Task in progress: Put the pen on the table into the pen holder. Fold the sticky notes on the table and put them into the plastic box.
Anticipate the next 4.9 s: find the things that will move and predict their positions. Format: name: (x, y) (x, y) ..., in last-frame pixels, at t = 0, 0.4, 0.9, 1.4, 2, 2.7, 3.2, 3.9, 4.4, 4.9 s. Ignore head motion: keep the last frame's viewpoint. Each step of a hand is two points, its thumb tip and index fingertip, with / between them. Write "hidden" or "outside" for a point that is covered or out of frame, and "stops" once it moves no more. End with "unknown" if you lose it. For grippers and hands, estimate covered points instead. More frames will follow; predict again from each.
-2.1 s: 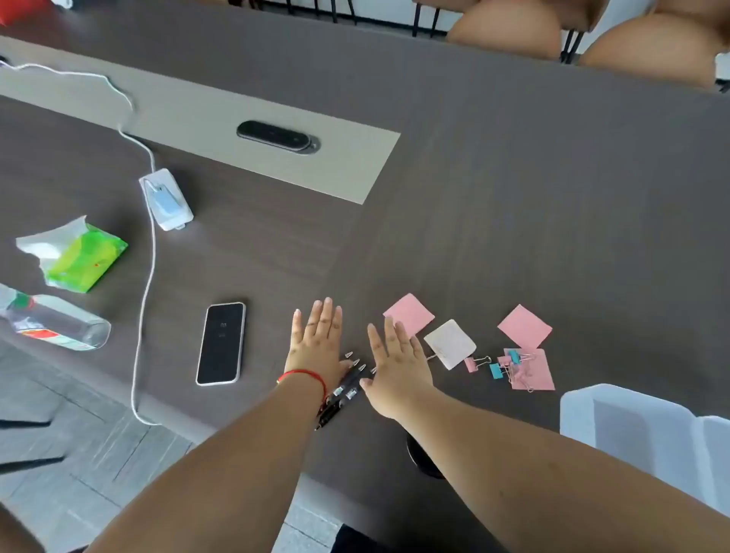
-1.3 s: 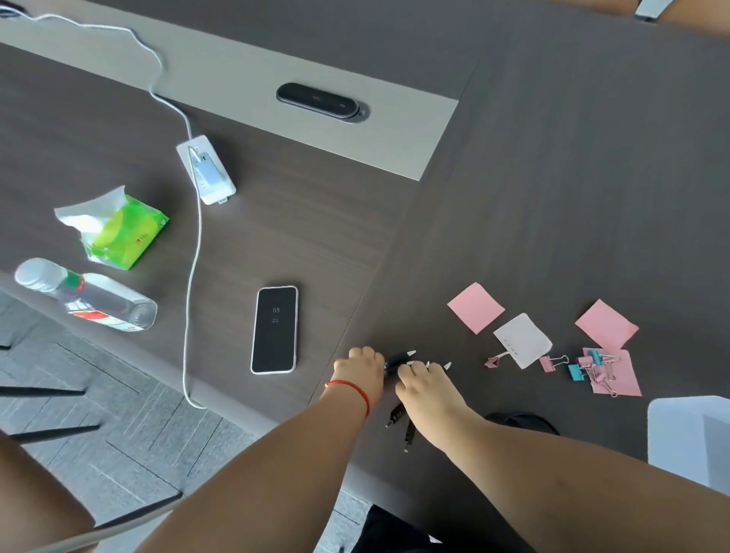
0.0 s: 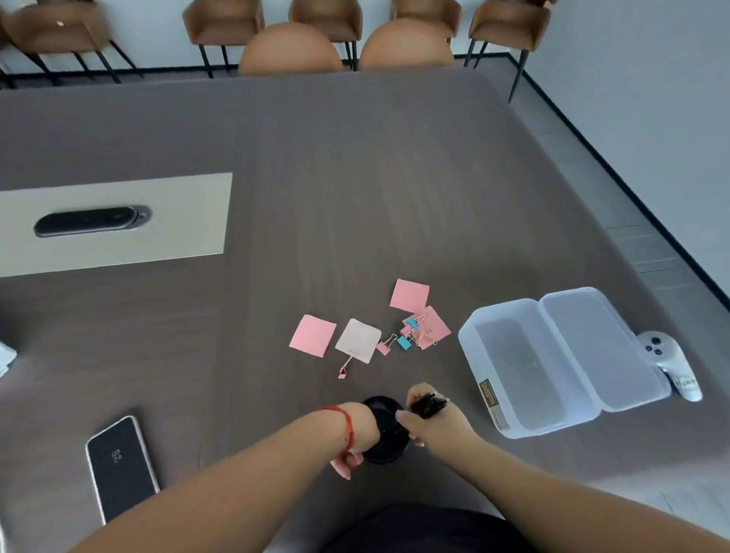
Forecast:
bunch of black pens: (357, 424) (375, 411) (363, 431) stops
bunch of black pens: (427, 406) (396, 417) (384, 426) stops
pink sticky note: (313, 335) (313, 335) (313, 335) (317, 333) (322, 324) (335, 301) (355, 328) (348, 323) (339, 313) (334, 312)
pale pink sticky note: (358, 340) (358, 340) (358, 340) (358, 340) (354, 307) (355, 308) (344, 312) (341, 306) (382, 309) (380, 307)
pink sticky note: (409, 295) (409, 295) (409, 295) (409, 295) (409, 295) (409, 295) (403, 294) (359, 308) (362, 316) (358, 314)
left hand: (368, 441)/(362, 462) (368, 434)/(359, 444) (339, 367)/(327, 372) (316, 338)/(289, 326) (314, 328)/(314, 323) (336, 307)/(352, 305) (339, 319)/(341, 315) (330, 300)/(358, 311) (353, 322)/(353, 315) (349, 320)/(349, 312)
right hand: (400, 416)/(411, 415) (386, 421)/(395, 410) (423, 352)/(429, 338) (384, 317)/(386, 308) (365, 304)/(368, 311) (366, 304)/(368, 312) (406, 297)/(414, 277) (367, 299)/(368, 303) (436, 321)/(430, 304) (436, 306)/(431, 298)

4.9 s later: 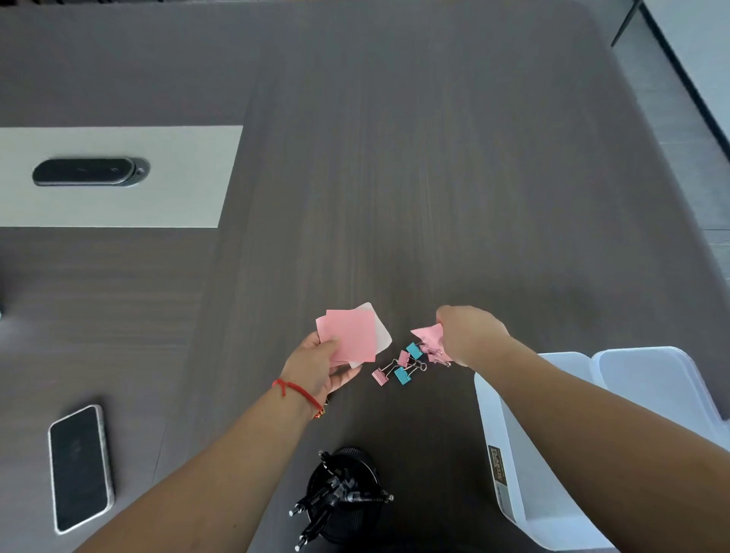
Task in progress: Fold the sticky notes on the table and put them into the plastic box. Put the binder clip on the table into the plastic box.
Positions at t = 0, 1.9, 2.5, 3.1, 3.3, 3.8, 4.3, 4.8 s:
pale pink sticky note: (379, 331) hidden hidden hidden hidden hidden hidden (550, 404)
pink sticky note: (350, 335) (520, 411) hidden hidden hidden hidden hidden hidden
pink sticky note: (432, 342) (532, 390) (521, 389) stops
pink binder clip: (380, 376) (380, 376) (380, 376) (380, 376) (380, 376) (393, 372) (393, 370) (485, 370)
blue binder clip: (414, 350) (414, 350) (414, 350) (402, 352) (405, 360) (419, 365) (425, 369) (534, 351)
left hand: (338, 342)/(340, 330) (555, 381)/(542, 394) (397, 406)/(379, 340) (335, 431)/(314, 374) (333, 422)/(332, 395) (399, 380)/(400, 353) (390, 378)/(393, 373) (492, 392)/(494, 378)
right hand: (451, 341)/(447, 327) (522, 407)/(527, 394) (461, 359)/(450, 322) (428, 367)/(402, 342) (425, 368)/(405, 348) (433, 366)/(420, 351) (447, 371)/(428, 355) (553, 367)/(549, 363)

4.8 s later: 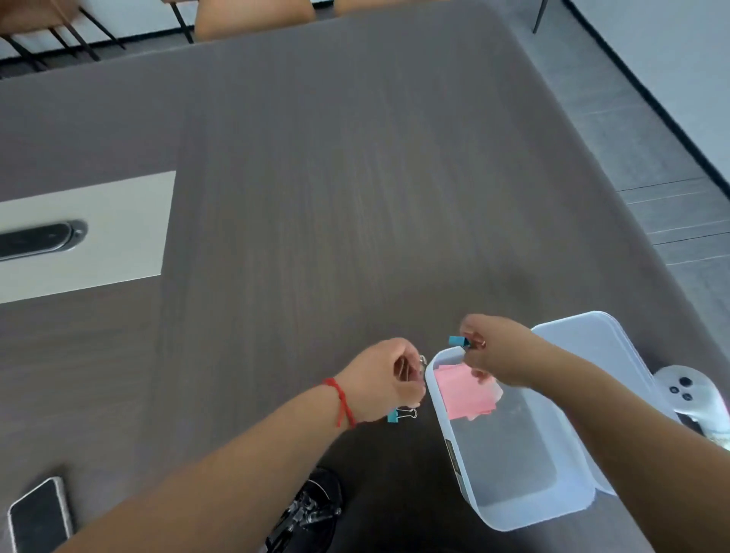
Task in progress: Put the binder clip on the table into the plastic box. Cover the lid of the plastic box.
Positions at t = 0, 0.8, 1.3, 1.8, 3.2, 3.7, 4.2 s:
pink binder clip: (407, 369) hidden hidden hidden (493, 455) hidden hidden
blue binder clip: (459, 341) (497, 401) (519, 435) (519, 435) (519, 435) hidden hidden
pink binder clip: (363, 378) (363, 378) (371, 398) (381, 374) (511, 451) hidden hidden
translucent plastic box lid: (605, 359) (605, 359) (605, 359) (605, 359) (649, 412) (533, 430) (521, 414)
left hand: (419, 389)/(417, 376) (399, 364)/(412, 348) (375, 404)/(373, 386) (386, 376)/(380, 376) (474, 392)/(466, 414) (461, 387)/(460, 416) (466, 395)/(473, 422)
right hand: (477, 353)/(470, 351) (463, 409)/(456, 390) (391, 405)/(391, 378) (403, 409)/(395, 392) (710, 414)/(705, 390) (488, 454)/(500, 435) (470, 457)/(471, 436)

